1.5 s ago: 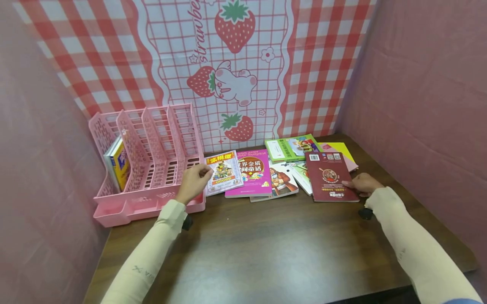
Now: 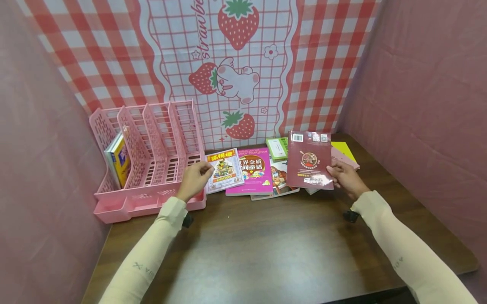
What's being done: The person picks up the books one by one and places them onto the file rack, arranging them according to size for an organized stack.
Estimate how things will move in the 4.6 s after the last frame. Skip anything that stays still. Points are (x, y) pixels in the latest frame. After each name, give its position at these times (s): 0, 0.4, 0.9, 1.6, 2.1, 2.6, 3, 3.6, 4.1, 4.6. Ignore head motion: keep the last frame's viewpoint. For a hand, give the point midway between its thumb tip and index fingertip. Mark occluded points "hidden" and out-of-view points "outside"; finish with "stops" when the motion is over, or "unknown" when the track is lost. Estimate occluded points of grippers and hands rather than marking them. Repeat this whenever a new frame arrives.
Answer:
dark red book: (310, 160) (297, 158) (283, 159) (271, 160) (260, 160) (248, 160) (245, 161) (225, 148) (209, 141) (194, 133)
left hand: (219, 169) (219, 169) (219, 169) (225, 172) (229, 171) (235, 182) (236, 188) (225, 173) (211, 166) (199, 159)
right hand: (330, 169) (317, 166) (304, 166) (293, 167) (282, 168) (271, 168) (268, 167) (260, 167) (242, 179) (213, 183)

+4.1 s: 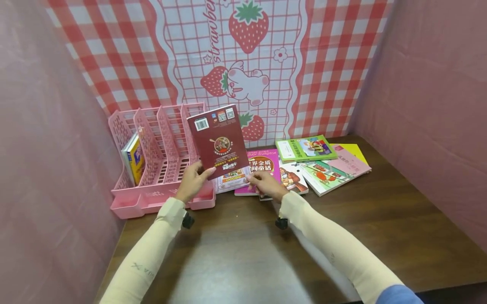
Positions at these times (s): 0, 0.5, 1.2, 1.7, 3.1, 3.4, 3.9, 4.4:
dark red book: (219, 142) (204, 133) (196, 133) (178, 136) (110, 146) (105, 149) (124, 152) (124, 148)
left hand: (220, 166) (209, 159) (200, 160) (183, 161) (124, 173) (120, 174) (129, 169) (135, 170)
right hand: (251, 179) (222, 183) (215, 181) stops

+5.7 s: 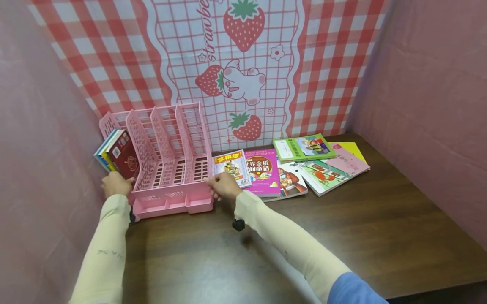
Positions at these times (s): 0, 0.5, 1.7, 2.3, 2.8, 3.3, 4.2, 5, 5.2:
white book with yellow and red title: (231, 169) (231, 169) (258, 174) (293, 174) (302, 165) (298, 160) (282, 156) (259, 158) (254, 159)
left hand: (132, 178) (129, 172) (216, 165) (229, 174) (229, 174) (229, 174) (229, 174) (234, 173) (237, 176)
right hand: (212, 184) (243, 177) (283, 175) (319, 184) (328, 177) (322, 173) (307, 172) (286, 174) (281, 174)

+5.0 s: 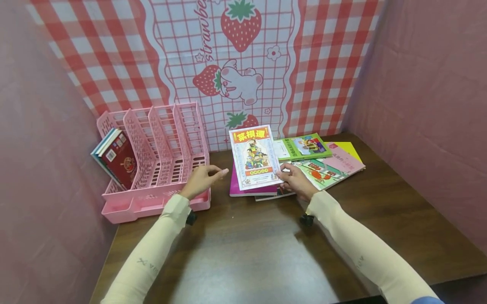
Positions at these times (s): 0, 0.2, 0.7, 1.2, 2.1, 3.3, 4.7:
white book with yellow and red title: (256, 157) (251, 157) (243, 157) (233, 152) (197, 136) (187, 135) (130, 143)
left hand: (231, 172) (234, 175) (237, 175) (226, 168) (196, 156) (185, 156) (135, 163)
right hand: (282, 173) (278, 173) (270, 174) (259, 174) (211, 185) stops

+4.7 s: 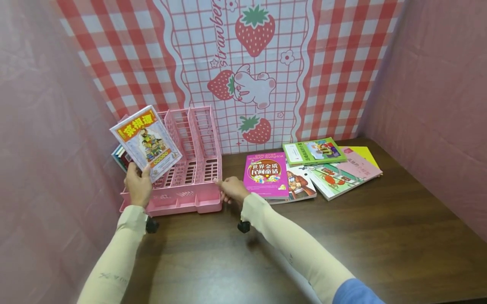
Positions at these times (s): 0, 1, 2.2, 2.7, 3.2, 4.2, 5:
white book with yellow and red title: (147, 144) (118, 152) (138, 156) (139, 155) (136, 156) stops
left hand: (152, 164) (126, 173) (143, 170) (146, 172) (146, 173) (238, 174) (239, 178)
right hand: (221, 185) (221, 186) (221, 185) (222, 185) (228, 185) (335, 165) (343, 152)

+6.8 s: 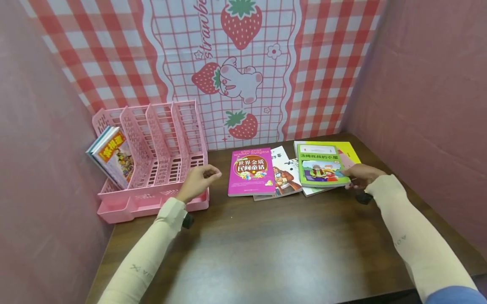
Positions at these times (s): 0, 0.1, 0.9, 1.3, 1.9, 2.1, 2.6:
green cartoon book: (322, 165) (323, 166) (320, 149) (309, 149) (292, 149) (285, 150) (272, 152)
left hand: (226, 174) (226, 175) (226, 174) (226, 174) (226, 173) (227, 173) (237, 173)
right hand: (342, 176) (343, 174) (342, 161) (330, 162) (313, 162) (307, 162) (295, 164)

